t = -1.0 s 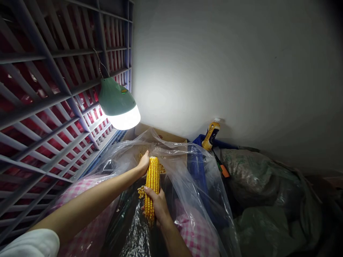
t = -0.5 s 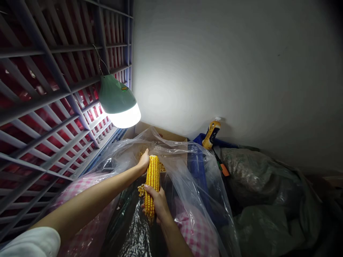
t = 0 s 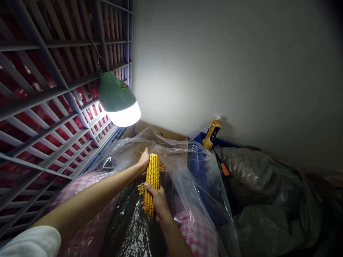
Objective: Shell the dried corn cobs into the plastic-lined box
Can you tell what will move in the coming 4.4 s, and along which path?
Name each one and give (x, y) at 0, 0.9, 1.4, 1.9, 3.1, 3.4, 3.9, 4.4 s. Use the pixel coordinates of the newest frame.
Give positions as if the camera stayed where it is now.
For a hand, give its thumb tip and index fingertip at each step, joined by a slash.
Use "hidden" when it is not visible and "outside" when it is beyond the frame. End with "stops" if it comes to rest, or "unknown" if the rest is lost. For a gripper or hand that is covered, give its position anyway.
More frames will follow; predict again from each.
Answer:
right hand: (145, 184)/(149, 183) (149, 176)/(149, 175) (149, 179)/(151, 178) (150, 180)/(151, 181) (153, 177)/(152, 173) (152, 179)/(153, 175) (152, 179)/(153, 176) (152, 180)/(153, 178)

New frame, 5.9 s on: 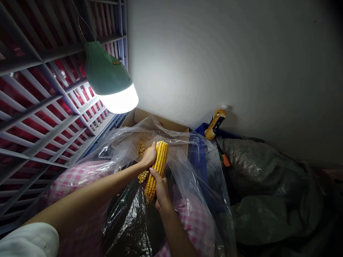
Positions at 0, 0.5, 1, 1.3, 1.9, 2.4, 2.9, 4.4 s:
dried yellow corn cob: (156, 170) (162, 163) (162, 165) (164, 172) (161, 170) (163, 169) (164, 170) (165, 167)
left hand: (155, 141)/(160, 149) (157, 142)/(167, 154) (159, 143)/(167, 154) (166, 150)/(170, 162) (162, 148)/(166, 161) (163, 148)/(165, 162) (164, 150)/(165, 164) (167, 143)/(169, 159)
right hand: (152, 169)/(151, 167) (162, 162)/(161, 157) (176, 160)/(172, 161) (179, 150)/(178, 149) (170, 145)/(169, 145) (172, 143)/(170, 145) (173, 144)/(172, 146) (180, 140)/(178, 139)

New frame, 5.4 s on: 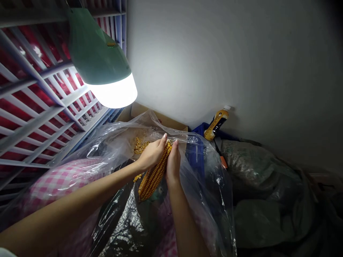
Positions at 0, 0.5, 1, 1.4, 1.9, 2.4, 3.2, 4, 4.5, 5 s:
left hand: (166, 136)/(166, 150) (164, 138)/(164, 152) (165, 135)/(170, 147) (166, 141)/(169, 147) (162, 135)/(165, 140) (171, 150)/(177, 148) (171, 147)/(176, 147) (172, 155)/(174, 142) (168, 156)/(171, 142) (168, 156)/(171, 145)
right hand: (176, 141)/(167, 142) (176, 145)/(166, 143) (177, 143)/(163, 140) (178, 143)/(166, 140) (180, 144)/(165, 143) (180, 147)/(168, 144) stops

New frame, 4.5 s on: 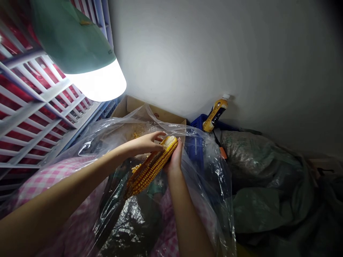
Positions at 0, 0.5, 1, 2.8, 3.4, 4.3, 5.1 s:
left hand: (164, 150)/(167, 136) (163, 149)/(167, 138) (164, 150)/(167, 139) (162, 146)/(165, 139) (160, 148)/(165, 140) (157, 154)/(166, 142) (155, 160)/(166, 142)

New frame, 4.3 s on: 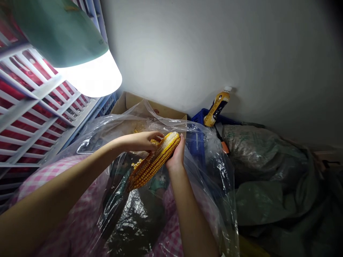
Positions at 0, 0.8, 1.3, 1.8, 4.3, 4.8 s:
dried yellow corn cob: (155, 160) (158, 160) (160, 159) (172, 146) (164, 158) (164, 161)
left hand: (157, 150)/(166, 138) (154, 156)/(166, 138) (154, 157)/(166, 138) unknown

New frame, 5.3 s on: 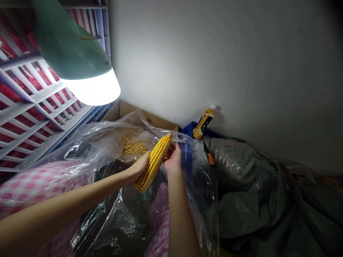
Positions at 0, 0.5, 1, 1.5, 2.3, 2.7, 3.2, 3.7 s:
dried yellow corn cob: (153, 163) (151, 157) (155, 162) (154, 163) (153, 152) (151, 156) (148, 157) (144, 145)
left hand: (154, 152)/(159, 160) (153, 148)/(159, 156) (156, 149)/(159, 161) (157, 152)/(160, 161) (152, 143)/(154, 154) (148, 146)/(152, 156) (144, 146)/(149, 156) (138, 136)/(148, 145)
right hand: (176, 142)/(168, 141) (163, 138)/(161, 137) (183, 137)/(170, 137) (179, 137)/(170, 134) (170, 139)/(163, 137) (168, 143)/(159, 141) (163, 144)/(153, 148) unknown

